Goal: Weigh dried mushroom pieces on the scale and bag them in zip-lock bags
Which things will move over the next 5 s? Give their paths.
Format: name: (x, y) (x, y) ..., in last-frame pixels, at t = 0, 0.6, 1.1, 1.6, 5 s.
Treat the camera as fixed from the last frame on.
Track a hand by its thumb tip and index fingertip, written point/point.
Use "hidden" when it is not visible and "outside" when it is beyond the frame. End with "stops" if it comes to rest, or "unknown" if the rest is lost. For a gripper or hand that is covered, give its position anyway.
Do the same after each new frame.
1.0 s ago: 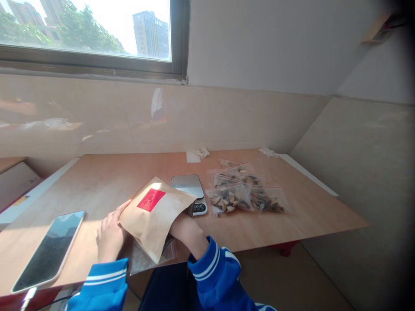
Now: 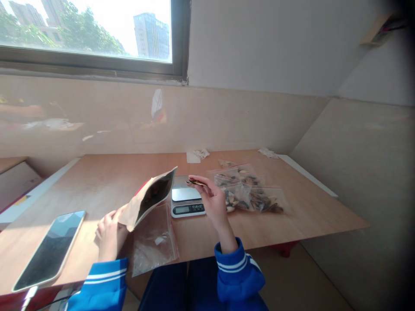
brown paper pouch with red label: (145, 202) (147, 204) (148, 205) (149, 207) (149, 220)
small bunch of dried mushroom pieces: (196, 182) (181, 187) stops
left hand: (121, 220)/(124, 209) (121, 222)/(124, 207) (120, 223)/(124, 209) (119, 223)/(123, 207) (123, 217)/(113, 207)
right hand: (196, 185)/(189, 179) (186, 191)/(177, 183) (192, 191)/(183, 185) (189, 193)/(182, 191) unknown

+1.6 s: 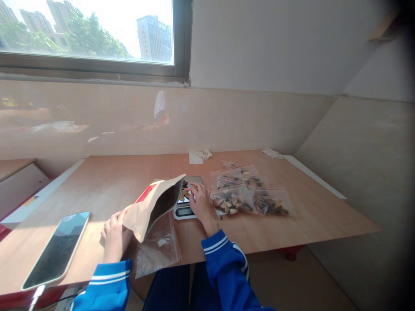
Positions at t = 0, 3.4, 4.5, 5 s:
brown paper pouch with red label: (152, 208) (152, 221) (147, 215) (145, 208)
left hand: (123, 224)/(127, 208) (127, 218)/(117, 208) (128, 218)/(122, 208) (129, 220)/(121, 209)

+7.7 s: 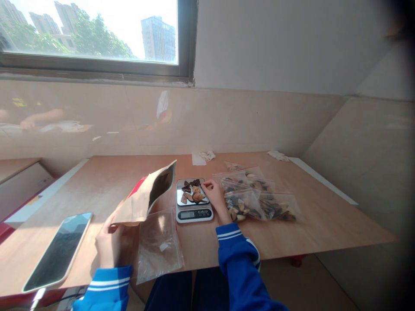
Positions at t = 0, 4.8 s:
right hand: (204, 184)/(204, 186) (169, 211)/(165, 205)

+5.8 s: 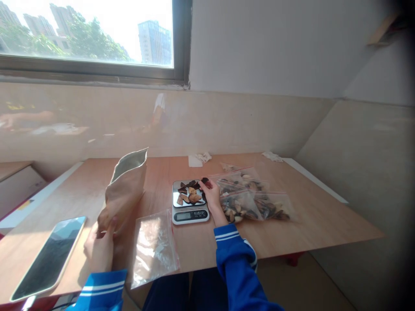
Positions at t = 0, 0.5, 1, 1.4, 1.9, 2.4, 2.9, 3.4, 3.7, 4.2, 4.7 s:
bunch of dark dried mushroom pieces: (205, 184) (206, 184) (201, 186) (211, 183) (208, 185) (207, 184) (211, 183) (213, 182) (211, 184) (201, 183) (192, 190)
right hand: (200, 181)/(202, 178) (203, 181)/(205, 177) (198, 187)/(200, 185) (207, 182)/(207, 182) (204, 183)/(204, 185) (203, 183)/(204, 183) (206, 181)/(207, 183) (210, 181)/(209, 179) (208, 182)/(213, 174) (199, 185)/(203, 179) (191, 191)/(188, 188)

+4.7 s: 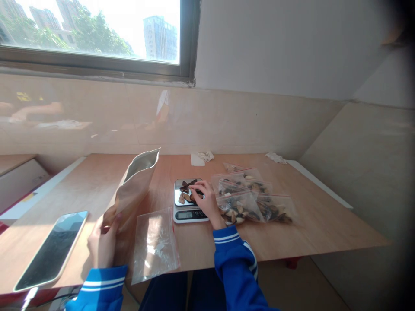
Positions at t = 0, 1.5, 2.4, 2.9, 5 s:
brown paper pouch with red label: (134, 195) (130, 191) (137, 194) (137, 195) (129, 221)
left hand: (120, 215)/(114, 214) (121, 216)/(116, 215) (124, 215)/(117, 215) (124, 215)/(117, 214) (99, 219)/(99, 209)
right hand: (193, 189)/(190, 187) (208, 186)/(201, 181) (206, 187)/(199, 185) (208, 187)/(201, 187) (137, 250)/(129, 250)

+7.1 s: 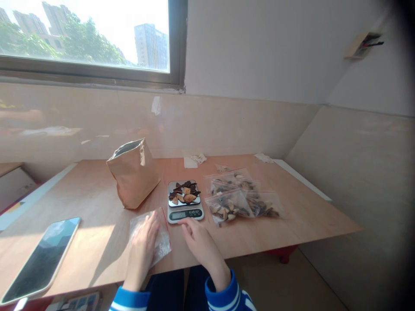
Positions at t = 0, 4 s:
right hand: (186, 225)/(178, 226) (185, 185)/(178, 183)

